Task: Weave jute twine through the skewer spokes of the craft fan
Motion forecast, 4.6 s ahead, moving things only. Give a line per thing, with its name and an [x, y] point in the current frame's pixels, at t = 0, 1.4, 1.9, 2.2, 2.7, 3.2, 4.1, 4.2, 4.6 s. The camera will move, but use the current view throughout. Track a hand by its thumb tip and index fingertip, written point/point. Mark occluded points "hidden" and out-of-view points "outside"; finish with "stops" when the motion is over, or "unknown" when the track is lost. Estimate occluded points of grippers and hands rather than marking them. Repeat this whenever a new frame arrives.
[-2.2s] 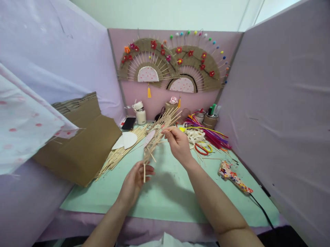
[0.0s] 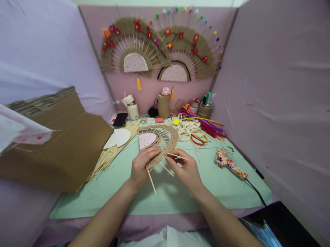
jute and skewer craft fan: [158, 143] [161, 149] stops
left hand: [160, 160]/[161, 151] [160, 166]/[165, 159] [160, 166]/[165, 159] [161, 166]/[166, 159] [162, 167]/[166, 160] [162, 166]/[167, 159] [168, 165]/[165, 165] [167, 165]/[165, 164] [163, 162]/[164, 163]
right hand: [167, 158]/[167, 157] [170, 166]/[171, 166] [172, 166]/[172, 166] [172, 166]/[172, 166] [172, 166]/[173, 166] [172, 165]/[172, 167] [171, 166]/[171, 167] [171, 166]/[172, 167] [173, 170]/[174, 168]

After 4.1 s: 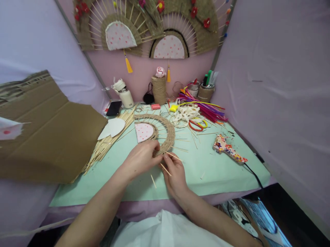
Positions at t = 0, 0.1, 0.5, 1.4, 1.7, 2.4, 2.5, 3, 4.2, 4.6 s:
thin bamboo skewer: hidden hidden hidden hidden [182, 151] [176, 157] [175, 158] [170, 163] [168, 170] [168, 172]
left hand: [161, 154]/[158, 153] [160, 154]/[158, 153] [156, 151]/[157, 152] [148, 150]/[154, 152] [149, 152]/[155, 153] [148, 152]/[154, 153] [148, 152]/[153, 153] [148, 153]/[154, 154] [152, 159]/[157, 162] [153, 160]/[157, 162]
right hand: [165, 155]/[165, 155] [165, 154]/[166, 155] [167, 159]/[168, 156] [201, 149]/[197, 146] [193, 152]/[188, 149] [207, 155]/[206, 155] [203, 158]/[200, 156] [178, 167]/[175, 171] [177, 174]/[176, 178] [176, 176]/[174, 181]

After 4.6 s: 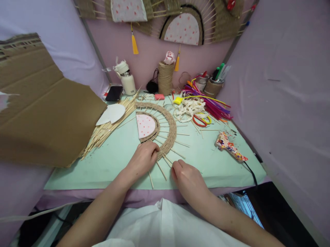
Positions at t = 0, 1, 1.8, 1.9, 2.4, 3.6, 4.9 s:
right hand: [176, 169]/[175, 172] [171, 168]/[170, 167] [179, 175]/[177, 178] [181, 173]/[178, 176] [172, 167]/[170, 171] [170, 166]/[167, 168] [168, 160]/[166, 161]

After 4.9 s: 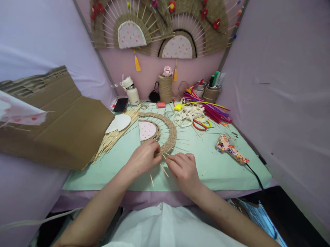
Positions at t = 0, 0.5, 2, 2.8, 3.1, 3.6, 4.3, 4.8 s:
jute and skewer craft fan: [158, 133] [158, 131] [156, 130] [145, 112] [139, 93] [142, 80] [145, 86] [143, 86]
thin bamboo skewer: [167, 160] [166, 158] [163, 153] [165, 113] [158, 77] [166, 24] outside outside
left hand: [159, 153]/[158, 155] [157, 151]/[158, 152] [151, 146]/[151, 147] [135, 125]/[143, 109] [145, 92]/[145, 88] [149, 50]/[150, 50] [158, 29]/[154, 25] [157, 29]/[153, 23]
right hand: [168, 161]/[166, 163] [167, 159]/[166, 161] [165, 152]/[164, 156] [163, 112]/[159, 115] [157, 80]/[154, 83] [159, 29]/[164, 30] outside outside

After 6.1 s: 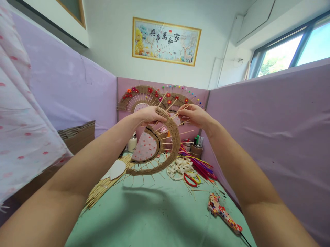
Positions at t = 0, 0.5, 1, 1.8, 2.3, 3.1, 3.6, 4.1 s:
jute and skewer craft fan: [155, 146] [157, 148] [159, 148] [159, 149] [159, 149] stops
thin bamboo skewer: [180, 111] [185, 114] [188, 115] [203, 114] [166, 201] [180, 196] stops
left hand: [167, 123]/[171, 118] [168, 125]/[175, 119] [168, 125]/[177, 122] [168, 125]/[174, 123] [166, 125]/[174, 123] [168, 126]/[176, 124] stops
right hand: [176, 112]/[180, 112] [181, 114]/[182, 115] [183, 115]/[184, 116] [199, 115]/[201, 116] [167, 203]/[165, 203] unknown

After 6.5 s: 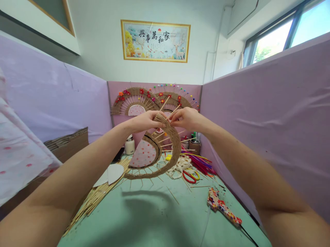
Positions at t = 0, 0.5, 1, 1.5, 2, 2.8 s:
jute and skewer craft fan: [154, 150] [155, 150] [156, 149] [156, 150] [161, 145] [158, 197]
left hand: [167, 127]/[169, 122] [168, 126]/[169, 120] [169, 127]/[170, 120] [170, 126]/[169, 125] [159, 147]/[162, 142] [146, 194]/[153, 193]

